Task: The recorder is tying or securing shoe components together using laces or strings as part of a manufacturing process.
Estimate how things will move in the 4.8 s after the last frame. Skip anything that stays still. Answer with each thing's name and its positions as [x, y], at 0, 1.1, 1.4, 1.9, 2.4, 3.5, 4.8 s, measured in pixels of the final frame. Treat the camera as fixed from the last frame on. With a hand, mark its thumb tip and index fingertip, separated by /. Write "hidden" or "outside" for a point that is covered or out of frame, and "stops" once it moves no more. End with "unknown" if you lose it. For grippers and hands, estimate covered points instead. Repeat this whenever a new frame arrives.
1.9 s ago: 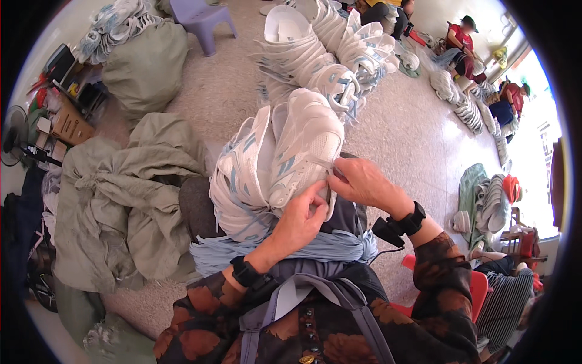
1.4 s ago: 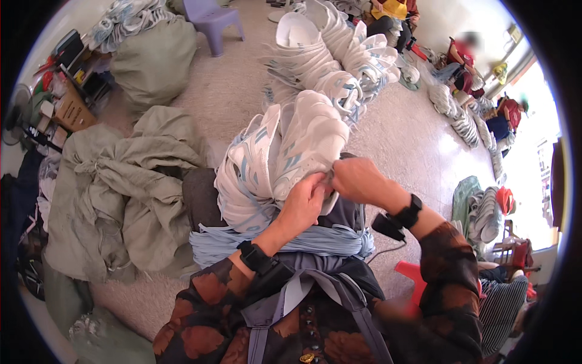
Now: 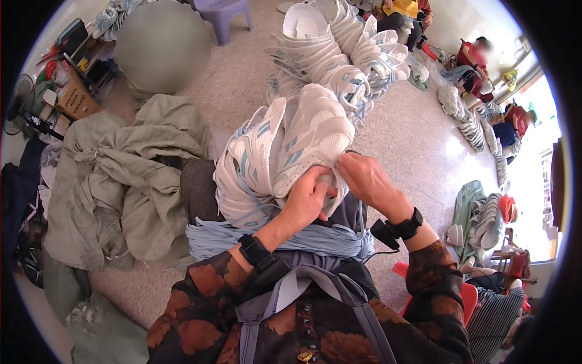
light blue shoelace: hidden [328, 154] [347, 205] [339, 171] [336, 174] [333, 162] [323, 167]
left hand: [325, 182]/[330, 175] [305, 221]/[310, 209] [283, 221]/[285, 222] [336, 193]/[336, 193] [329, 189]/[326, 190] [322, 153]/[322, 145] [320, 148]/[316, 135]
right hand: [339, 171]/[345, 169] [306, 223]/[302, 207] [414, 184]/[408, 188] [348, 201]/[339, 196] [354, 193]/[346, 186] [342, 178]/[341, 175] [338, 170]/[339, 165]

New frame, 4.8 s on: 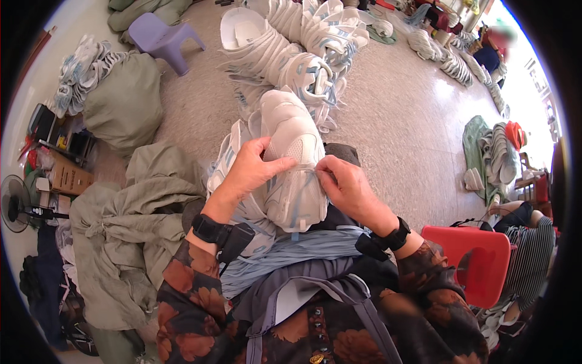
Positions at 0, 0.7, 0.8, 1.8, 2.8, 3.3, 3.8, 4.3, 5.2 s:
light blue shoelace: [305, 176] [305, 179] [305, 179] [304, 179] [302, 179] [301, 178] [300, 177] [293, 182] [354, 153]
left hand: [294, 159]/[288, 144] [297, 168]/[296, 149] stops
right hand: [321, 174]/[321, 168] [322, 177]/[323, 174] [322, 177]/[323, 174] [322, 180]/[323, 181] [313, 184]/[314, 182] [310, 185]/[313, 184] [308, 174]/[309, 169] [279, 153]/[281, 148] [475, 116]/[462, 105]

